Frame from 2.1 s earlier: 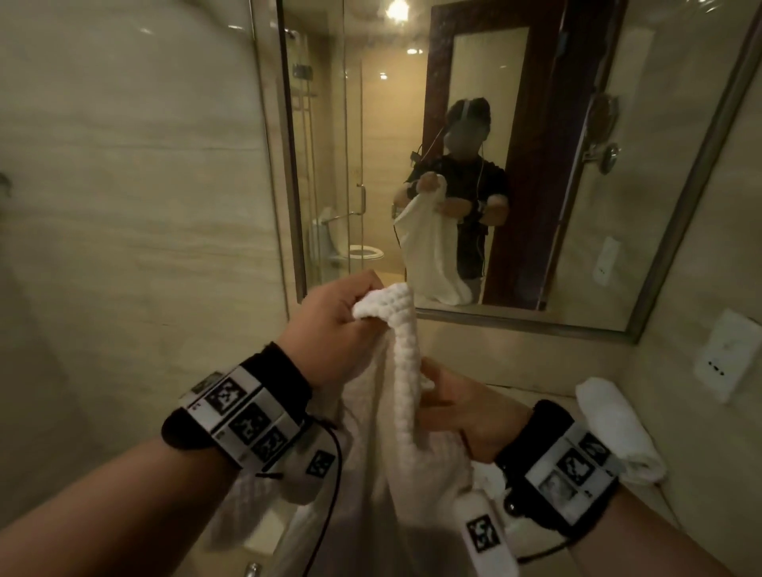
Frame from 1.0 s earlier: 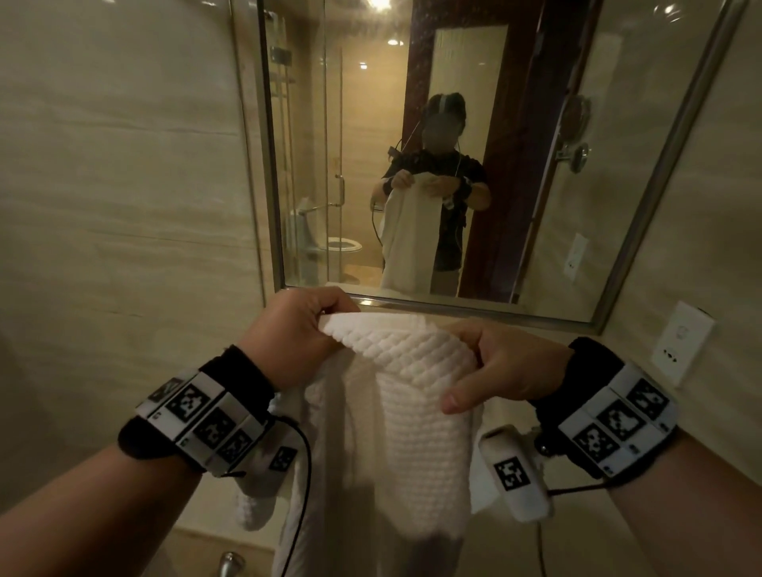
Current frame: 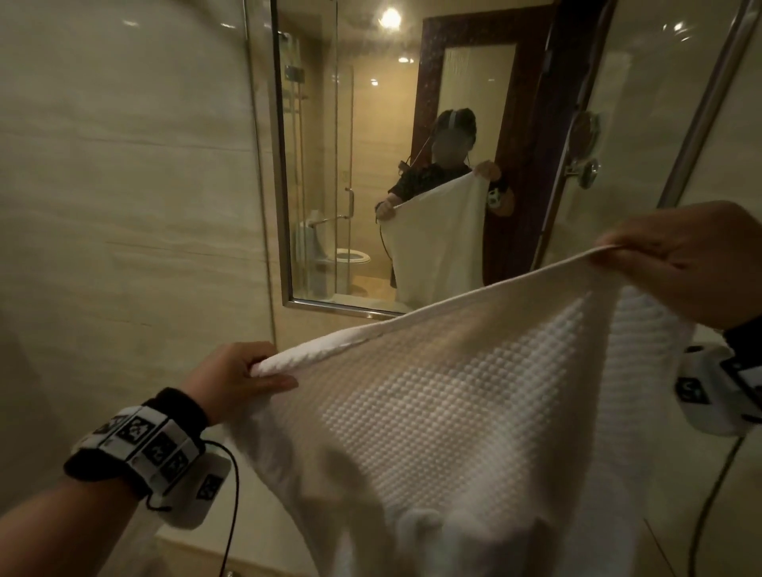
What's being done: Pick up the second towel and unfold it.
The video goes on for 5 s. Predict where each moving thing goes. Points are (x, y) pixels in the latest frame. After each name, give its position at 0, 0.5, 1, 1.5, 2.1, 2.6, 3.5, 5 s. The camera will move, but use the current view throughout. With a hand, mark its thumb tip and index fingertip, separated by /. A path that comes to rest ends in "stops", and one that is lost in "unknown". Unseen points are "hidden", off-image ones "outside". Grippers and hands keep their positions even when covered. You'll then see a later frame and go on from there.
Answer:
white waffle-textured towel: (476, 440) (490, 448) (471, 440) (523, 476) (500, 420) (501, 451) (601, 508) (531, 455)
left hand: (299, 386)/(281, 378) (252, 340)/(267, 345) (431, 191)/(464, 187) (490, 260)/(503, 276) (488, 223)/(502, 266) (491, 255)/(481, 292) (494, 301)/(487, 312) (481, 361)/(482, 361)
right hand: (600, 245)/(581, 260) (688, 248)/(652, 276) (631, 179)/(605, 187) (493, 273)/(487, 269) (583, 401)/(538, 386) (587, 477)/(588, 484) outside (559, 374)/(562, 370)

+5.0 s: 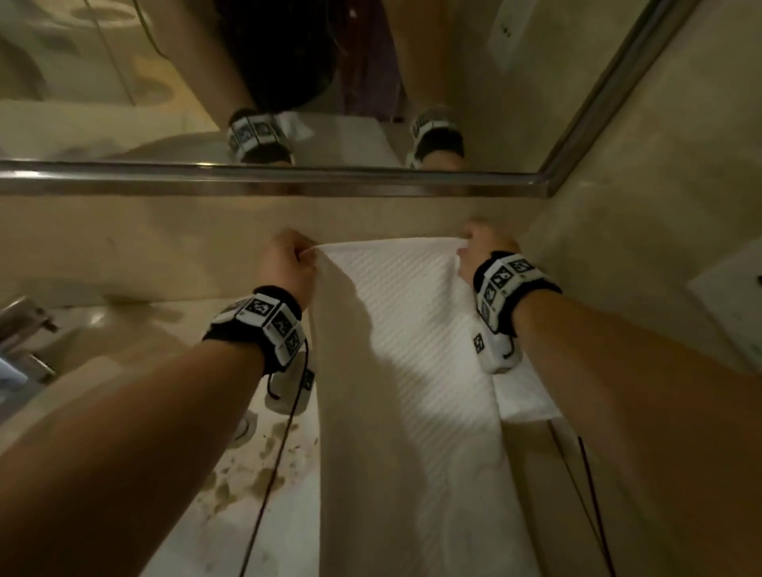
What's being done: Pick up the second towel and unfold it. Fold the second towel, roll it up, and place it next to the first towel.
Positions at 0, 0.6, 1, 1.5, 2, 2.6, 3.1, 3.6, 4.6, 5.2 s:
white waffle-textured towel: (411, 416) (398, 430) (400, 436) (416, 447) (417, 520) outside outside outside outside outside
left hand: (311, 251)/(315, 247) (345, 421)/(339, 433) (360, 451)/(358, 456) (346, 362)/(341, 365) (324, 513)/(308, 505) outside outside outside outside outside
right hand: (459, 247)/(463, 236) (445, 399)/(478, 364) (465, 435)/(472, 440) (456, 361)/(471, 350) (496, 542)/(521, 511) outside outside outside outside outside

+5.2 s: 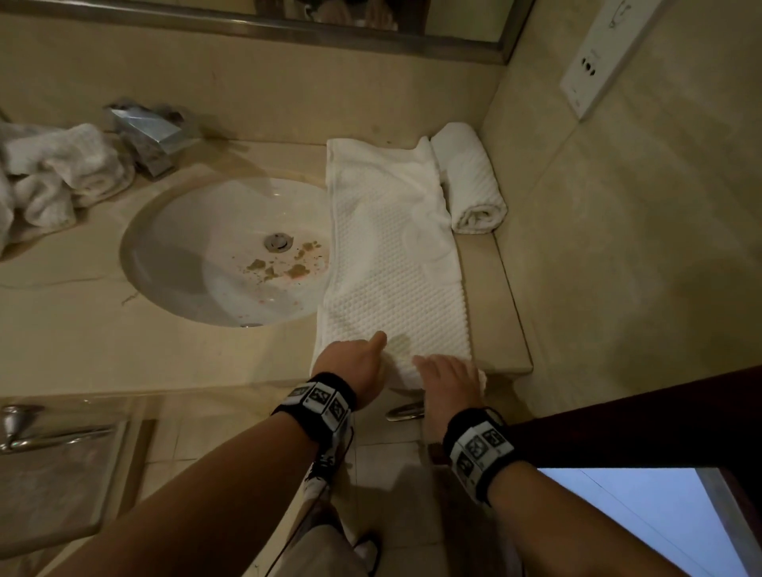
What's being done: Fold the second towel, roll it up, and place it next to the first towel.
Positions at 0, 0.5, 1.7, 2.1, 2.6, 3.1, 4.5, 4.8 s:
white waffle-textured towel: (391, 268) (391, 254) (390, 244) (393, 248) (391, 250) (392, 259) (402, 283) (400, 294)
left hand: (385, 356)/(381, 343) (369, 366)/(377, 332) (363, 365)/(387, 314) (377, 332)/(385, 302) (378, 342)/(378, 308) (382, 358)/(389, 313) (407, 359)/(395, 313) (381, 383)/(385, 334)
right hand: (429, 397)/(416, 363) (424, 342)/(418, 330) (409, 344)/(403, 316) (429, 349)/(416, 305) (423, 363)/(410, 309) (427, 358)/(414, 315) (436, 365)/(421, 315) (430, 379)/(417, 334)

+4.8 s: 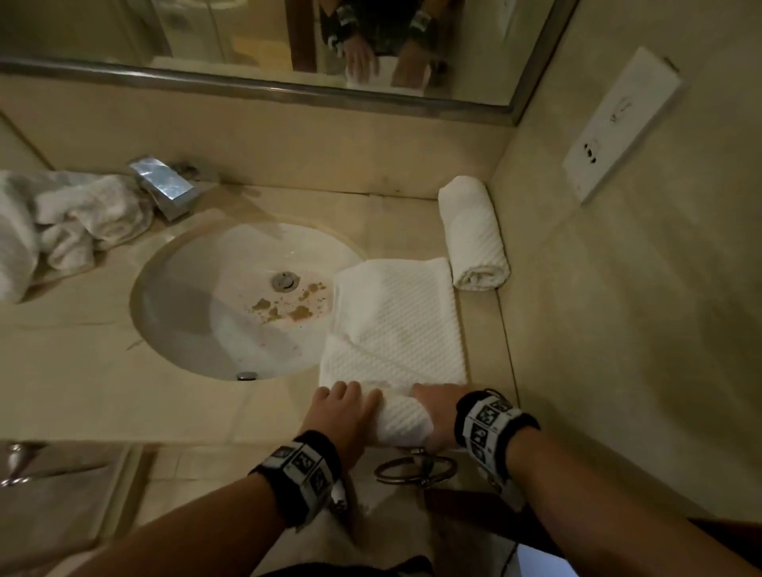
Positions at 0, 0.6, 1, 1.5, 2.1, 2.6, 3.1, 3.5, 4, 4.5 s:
white waffle-textured towel: (393, 357) (393, 339) (390, 339) (387, 348) (392, 364) (396, 376) (408, 395) (412, 401) (409, 395) (415, 293)
left hand: (366, 452)/(374, 398) (375, 422)/(379, 367) (375, 401)/(379, 346) (369, 386)/(371, 355) (375, 403)/(377, 357) (365, 404)/(365, 360) (377, 409)/(385, 379) (388, 356)/(344, 335) (417, 348)/(386, 347) (412, 245)/(407, 245)
right hand: (415, 452)/(408, 398) (428, 423)/(416, 369) (423, 402)/(416, 355) (411, 397)/(404, 347) (419, 413)/(408, 354) (419, 416)/(411, 349) (426, 435)/(430, 380) (420, 447)/(433, 408) (404, 446)/(415, 426) (428, 376)/(425, 362)

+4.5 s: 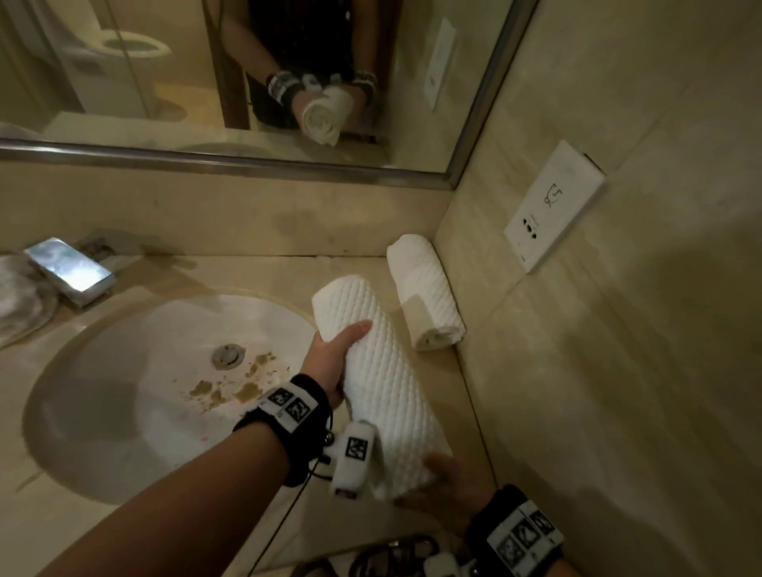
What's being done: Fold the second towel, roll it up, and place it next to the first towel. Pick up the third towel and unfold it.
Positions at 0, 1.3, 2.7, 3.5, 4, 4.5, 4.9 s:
white waffle-textured towel: (381, 383) (391, 280) (367, 298) stops
white waffle-textured towel: (21, 297) (21, 297) (21, 297) outside outside outside (181, 170)
left hand: (372, 327)/(365, 320) (389, 262)/(367, 252) outside outside unknown
right hand: (403, 470)/(395, 444) (382, 321)/(401, 323) (49, 453)/(75, 450) outside outside unknown

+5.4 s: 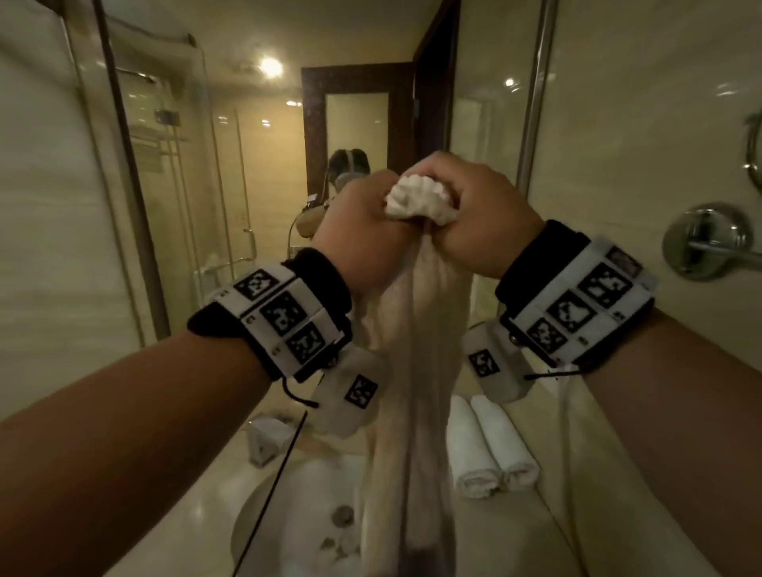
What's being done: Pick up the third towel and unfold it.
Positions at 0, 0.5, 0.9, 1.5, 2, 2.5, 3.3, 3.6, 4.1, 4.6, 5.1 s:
white waffle-textured towel: (411, 387) (408, 403) (454, 396) (434, 423) (384, 376) (407, 403) (352, 405) (277, 421) (121, 481) (37, 450) (130, 445)
left hand: (423, 206)/(422, 204) (403, 264)/(396, 252) (321, 401)/(324, 389) (190, 326)/(194, 338) (396, 157)/(420, 152) (415, 241)/(418, 236) (340, 212)/(356, 214) (234, 217)/(250, 219) outside outside (67, 350)/(76, 354)
right hand: (416, 219)/(402, 181) (458, 165)/(458, 169) (555, 78)/(549, 89) (606, 192)/(585, 196) (472, 149)/(454, 142) (407, 232)/(402, 220) (409, 411)/(429, 339) (404, 395)/(414, 408) (263, 233)/(277, 243) (180, 251)/(200, 252) (200, 345)/(212, 346)

